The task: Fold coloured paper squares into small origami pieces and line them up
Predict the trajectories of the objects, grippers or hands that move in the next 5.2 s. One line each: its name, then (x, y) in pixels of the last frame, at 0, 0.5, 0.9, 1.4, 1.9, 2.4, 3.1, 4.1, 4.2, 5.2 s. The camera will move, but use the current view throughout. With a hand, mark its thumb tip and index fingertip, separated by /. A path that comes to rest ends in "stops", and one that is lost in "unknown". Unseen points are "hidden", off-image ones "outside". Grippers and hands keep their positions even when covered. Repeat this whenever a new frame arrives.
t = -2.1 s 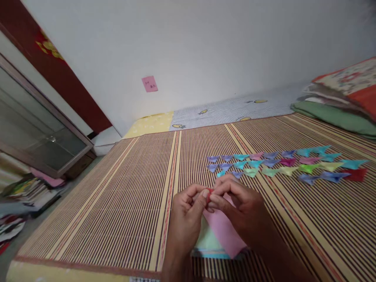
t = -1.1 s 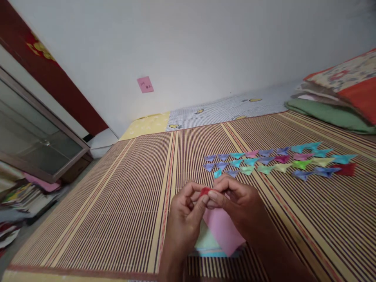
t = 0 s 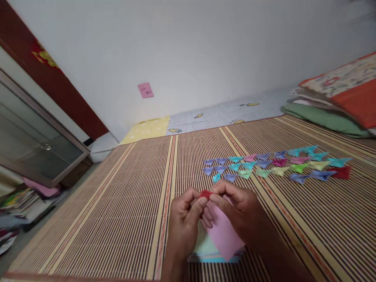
small red origami piece: (206, 194) (207, 190) (206, 190) (207, 194) (211, 201) (211, 200) (208, 197) (209, 196) stops
left hand: (207, 195)/(208, 209) (201, 190)/(203, 189) (205, 192)/(202, 187) (203, 192)/(206, 194) (207, 195)/(210, 202) (207, 194)/(210, 200) (207, 194)/(208, 195) (206, 194)/(209, 197) (206, 195)/(209, 197) (210, 194)/(213, 196)
right hand: (210, 192)/(215, 207) (214, 191)/(210, 195) (211, 193)/(205, 190) (213, 192)/(211, 190) (216, 193)/(212, 197) (217, 191)/(215, 201) (220, 194)/(216, 200) (219, 193)/(215, 192) (218, 194)/(212, 192) (218, 195)/(215, 203)

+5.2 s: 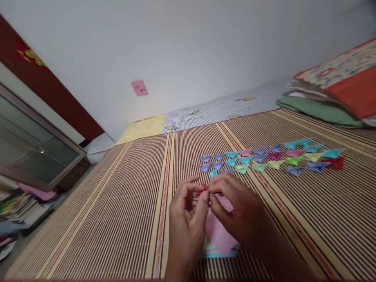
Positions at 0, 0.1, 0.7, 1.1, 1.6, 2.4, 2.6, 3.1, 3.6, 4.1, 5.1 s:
small red origami piece: (204, 190) (204, 190) (206, 192) (203, 194) (200, 195) (201, 199) (204, 199) (208, 200) (202, 196) (205, 197) (198, 196)
left hand: (205, 191)/(208, 193) (205, 191)/(209, 195) (201, 197)/(206, 197) (199, 194)/(203, 194) (199, 194)/(200, 196) (207, 198)/(211, 202) (202, 194)/(208, 197) (206, 196)/(213, 201) (200, 196)/(204, 197) (202, 197)/(208, 197) (199, 197)/(203, 197)

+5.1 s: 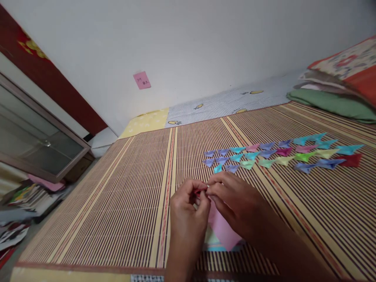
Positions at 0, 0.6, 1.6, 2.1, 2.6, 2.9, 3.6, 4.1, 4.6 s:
small red origami piece: (203, 191) (200, 192) (213, 187) (212, 186) (214, 188) (212, 188) (213, 190) (212, 196) (215, 191)
left hand: (203, 192)/(208, 192) (200, 192)/(205, 190) (210, 188)/(216, 188) (214, 187)/(212, 179) (206, 182)/(207, 184) (204, 181)/(206, 184) (207, 182)/(206, 187) (211, 184)/(210, 191) (209, 182)/(209, 188)
right hand: (215, 191)/(210, 201) (215, 191)/(212, 196) (224, 187)/(222, 192) (226, 185)/(225, 189) (225, 184)/(225, 190) (223, 183)/(224, 189) (218, 190)/(218, 195) (215, 187)/(218, 199) (217, 184)/(223, 198)

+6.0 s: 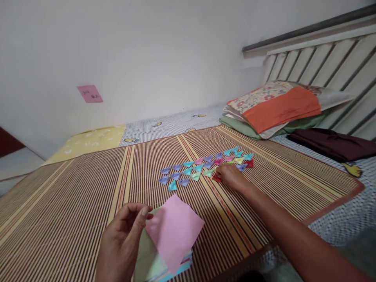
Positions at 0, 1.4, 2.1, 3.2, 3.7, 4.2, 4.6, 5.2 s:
pink paper square: (175, 229) (174, 233) (135, 218) (157, 213) (165, 216) (159, 205) (157, 195) (151, 213)
left hand: (150, 208)/(149, 211) (123, 212)/(124, 217) (138, 218)/(137, 211) (155, 210)/(149, 219) (170, 220)/(168, 227) (166, 212)/(167, 225) (156, 207)/(155, 212) (157, 208)/(159, 220)
right hand: (215, 176)/(215, 170) (192, 216)/(190, 208) (149, 204)/(155, 203) (180, 179)/(174, 180) (170, 193)/(170, 190) (172, 184)/(169, 172) (167, 192)/(171, 199) (164, 200)/(167, 209)

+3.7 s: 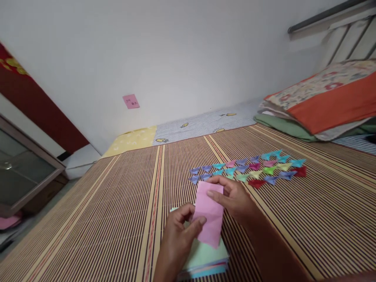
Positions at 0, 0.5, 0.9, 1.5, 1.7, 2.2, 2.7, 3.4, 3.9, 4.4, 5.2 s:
pink paper square: (209, 212) (205, 201) (201, 191) (197, 207) (193, 211) (191, 210) (196, 215) (194, 222) (186, 221) (189, 211) (196, 211)
left hand: (206, 217)/(204, 223) (204, 209)/(205, 221) (194, 202)/(192, 207) (195, 203)/(196, 215) (191, 203)/(193, 202) (189, 202)/(190, 203) (191, 202)/(196, 201) (183, 200)/(188, 201) (176, 199)/(178, 206) (186, 201)/(185, 215) (195, 202)/(192, 219)
right hand: (205, 191)/(205, 189) (209, 183)/(204, 171) (204, 190)/(207, 197) (201, 197)/(204, 206) (203, 192)/(208, 206) (203, 199)/(195, 197) (200, 196)/(209, 211) (196, 210)/(210, 221) (201, 203)/(204, 215) (200, 197)/(200, 197) (205, 202)/(208, 208)

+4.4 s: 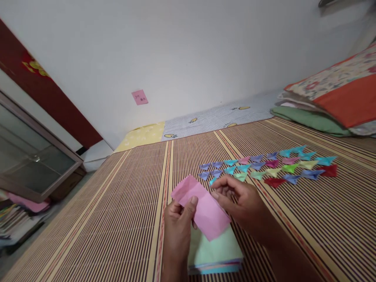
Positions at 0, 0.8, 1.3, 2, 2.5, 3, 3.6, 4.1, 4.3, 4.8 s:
pink paper square: (201, 207) (209, 208) (209, 208) (199, 204) (196, 203) (187, 201) (193, 208) (197, 200) (198, 200) (200, 202)
left hand: (197, 196)/(196, 210) (207, 198)/(204, 214) (208, 198)/(204, 216) (194, 194)/(195, 201) (189, 195)/(188, 200) (191, 193)/(191, 196) (186, 193)/(185, 194) (182, 193)/(194, 192) (195, 195)/(200, 191) (198, 195)/(202, 185)
right hand: (213, 193)/(213, 193) (218, 198)/(221, 205) (219, 196)/(221, 203) (220, 191)/(213, 187) (204, 206)/(199, 190) (214, 190)/(207, 191) (202, 213)/(197, 217) (207, 195)/(216, 209) (207, 196)/(213, 208) (207, 197)/(218, 210)

